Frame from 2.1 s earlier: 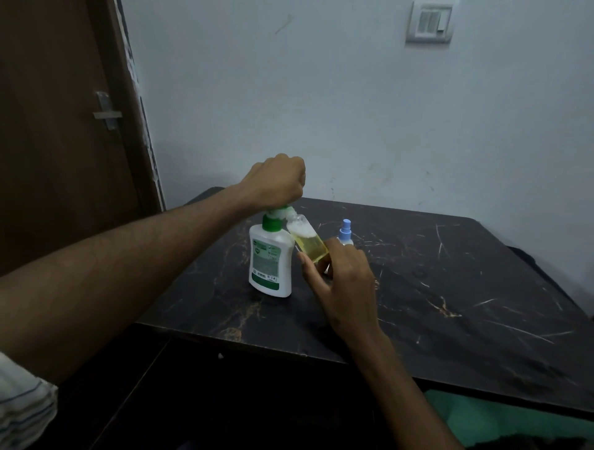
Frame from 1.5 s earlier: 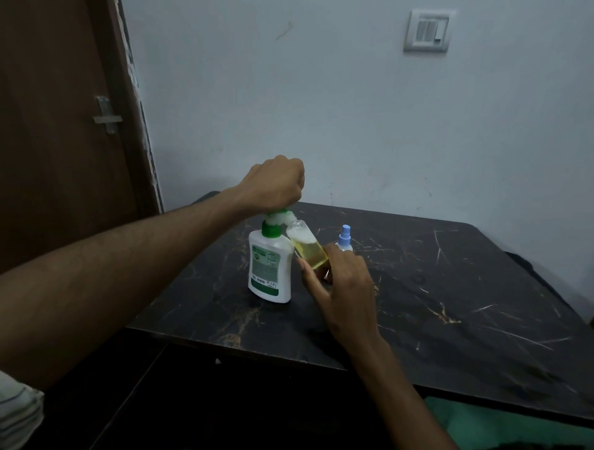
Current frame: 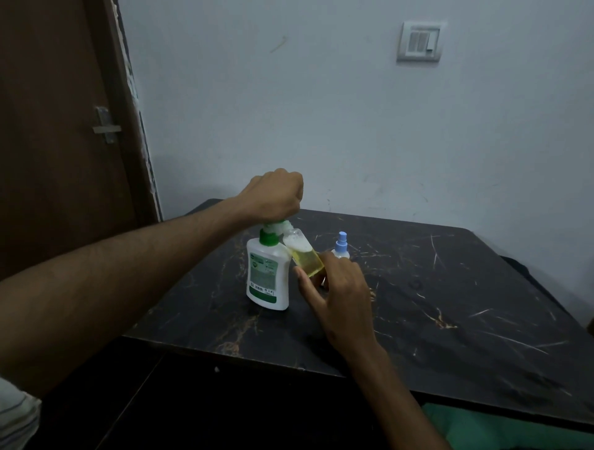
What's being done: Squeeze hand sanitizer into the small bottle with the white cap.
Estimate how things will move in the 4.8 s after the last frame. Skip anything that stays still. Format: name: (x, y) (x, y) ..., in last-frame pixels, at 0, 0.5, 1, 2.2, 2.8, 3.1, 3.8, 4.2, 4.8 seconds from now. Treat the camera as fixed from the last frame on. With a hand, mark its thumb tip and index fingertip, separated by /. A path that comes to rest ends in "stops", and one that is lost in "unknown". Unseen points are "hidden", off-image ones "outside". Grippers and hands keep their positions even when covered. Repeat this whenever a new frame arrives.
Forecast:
right hand: (300, 267)/(314, 262) (300, 268)/(313, 260) (300, 268)/(314, 263) (300, 270)/(314, 265) (299, 270)/(313, 271) (299, 270)/(313, 273) (300, 269)/(314, 269) (300, 271)/(314, 274) (300, 270)/(316, 277)

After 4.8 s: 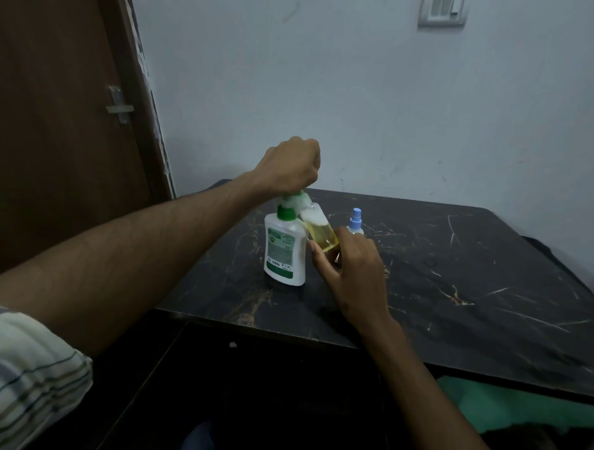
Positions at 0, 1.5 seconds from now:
left hand: (305, 167)/(310, 172) (289, 160)/(298, 163)

